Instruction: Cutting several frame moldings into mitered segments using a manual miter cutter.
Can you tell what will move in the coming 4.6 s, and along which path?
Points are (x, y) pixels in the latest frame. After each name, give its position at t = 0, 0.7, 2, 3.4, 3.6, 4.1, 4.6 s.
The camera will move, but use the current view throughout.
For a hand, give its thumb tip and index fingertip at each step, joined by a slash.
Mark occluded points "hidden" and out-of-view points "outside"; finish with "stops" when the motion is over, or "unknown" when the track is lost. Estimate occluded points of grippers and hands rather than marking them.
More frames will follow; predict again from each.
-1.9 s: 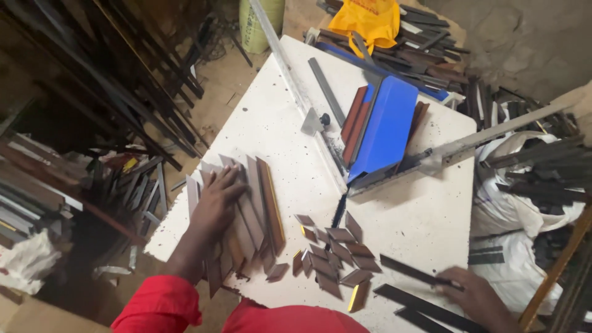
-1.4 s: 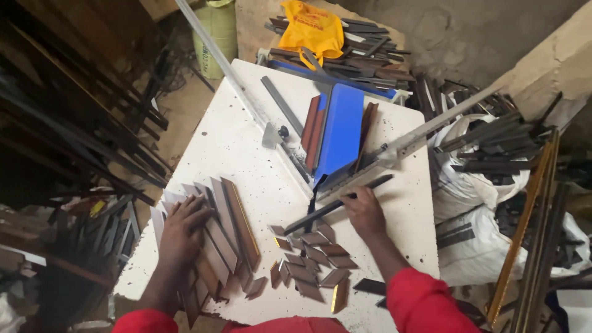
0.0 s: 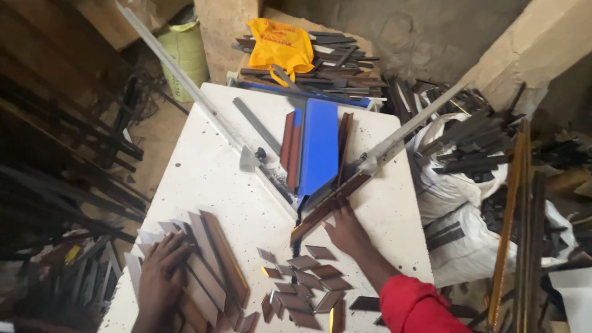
brown frame molding strip with gold edge: (330, 204) (329, 201) (282, 226) (274, 210) (268, 208) (228, 236) (221, 254)
brown frame molding strip with gold edge: (365, 303) (365, 303) (365, 303) (395, 298) (399, 297) (403, 291) (345, 235)
left hand: (181, 264)/(189, 248) (177, 265)/(189, 247) (279, 228)/(270, 209) (274, 218)/(263, 187) (263, 211)/(265, 196) (218, 256)/(234, 230) (191, 278)/(209, 253)
right hand: (325, 222)/(333, 199) (317, 221)/(332, 199) (374, 246)/(377, 232) (415, 300)/(412, 279) (413, 297)/(409, 281) (423, 286)/(417, 273) (350, 216)/(356, 212)

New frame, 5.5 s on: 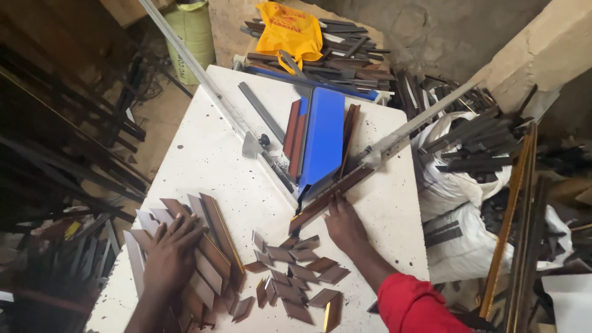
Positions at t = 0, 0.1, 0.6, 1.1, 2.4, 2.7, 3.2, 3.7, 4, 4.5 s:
brown frame molding strip with gold edge: (333, 196) (331, 197) (332, 192) (341, 215) (284, 222) (278, 214) (270, 208) (271, 206) (273, 202) (268, 193)
brown frame molding strip with gold edge: outside outside outside outside outside outside outside outside outside (415, 306)
left hand: (187, 246)/(202, 226) (187, 250)/(202, 227) (186, 250)/(203, 227) (188, 244)/(201, 227) (271, 215)/(275, 199) (271, 222)/(274, 197) (277, 214)/(270, 191) (272, 213)/(262, 183) (276, 202)/(265, 173) (269, 195)/(264, 172)
right hand: (323, 216)/(334, 195) (320, 215)/(333, 194) (318, 212)/(332, 194) (368, 219)/(361, 206) (316, 261)/(321, 251) (317, 252)/(320, 244) (356, 273)/(354, 264) (394, 278)/(394, 272) (418, 282)/(418, 272) (425, 302)/(415, 280)

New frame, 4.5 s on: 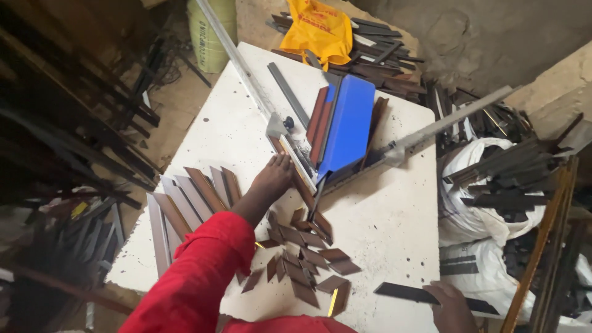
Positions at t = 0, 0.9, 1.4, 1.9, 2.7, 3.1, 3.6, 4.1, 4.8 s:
brown frame molding strip with gold edge: (295, 176) (242, 218) stops
brown frame molding strip with gold edge: (435, 298) (406, 237) (341, 206) (359, 186) (355, 187) (358, 216) (339, 222) (300, 204) (299, 191)
left hand: (291, 181)/(289, 158) (213, 226)/(232, 206) (210, 228)/(225, 208) (209, 226)/(225, 204) (212, 223)/(223, 205) (206, 228)/(223, 207) (263, 221)/(273, 205) (292, 203)/(291, 182) (296, 195)/(284, 160)
right hand: (435, 307)/(426, 284) (418, 237)/(418, 228) (338, 212)/(351, 194) (349, 208)/(353, 190) (336, 203)/(350, 188) (365, 220)/(355, 199) (365, 236)/(365, 219) (397, 272)/(398, 261) (421, 282)/(423, 269)

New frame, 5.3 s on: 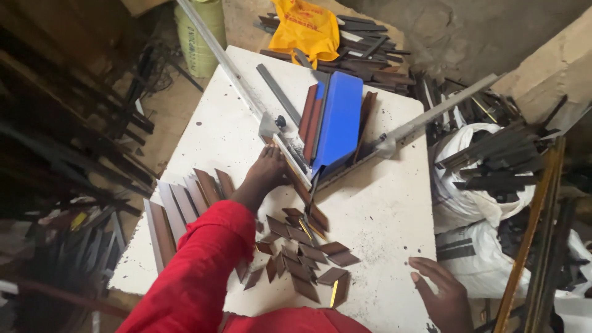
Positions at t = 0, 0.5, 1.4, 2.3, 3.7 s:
brown frame molding strip with gold edge: (292, 178) (233, 179) (243, 186) stops
pile of small diamond-shaped molding offcuts: (303, 257) (303, 257) (338, 282) (439, 263) (454, 234)
left hand: (290, 187)/(280, 151) (248, 186)/(239, 166) (233, 259)/(228, 232) (234, 257)/(232, 228) (290, 280)/(286, 250)
right hand: (412, 275)/(412, 263) (362, 286)/(358, 274) (286, 306)/(286, 291) (430, 259)/(432, 251) (426, 242)/(437, 228)

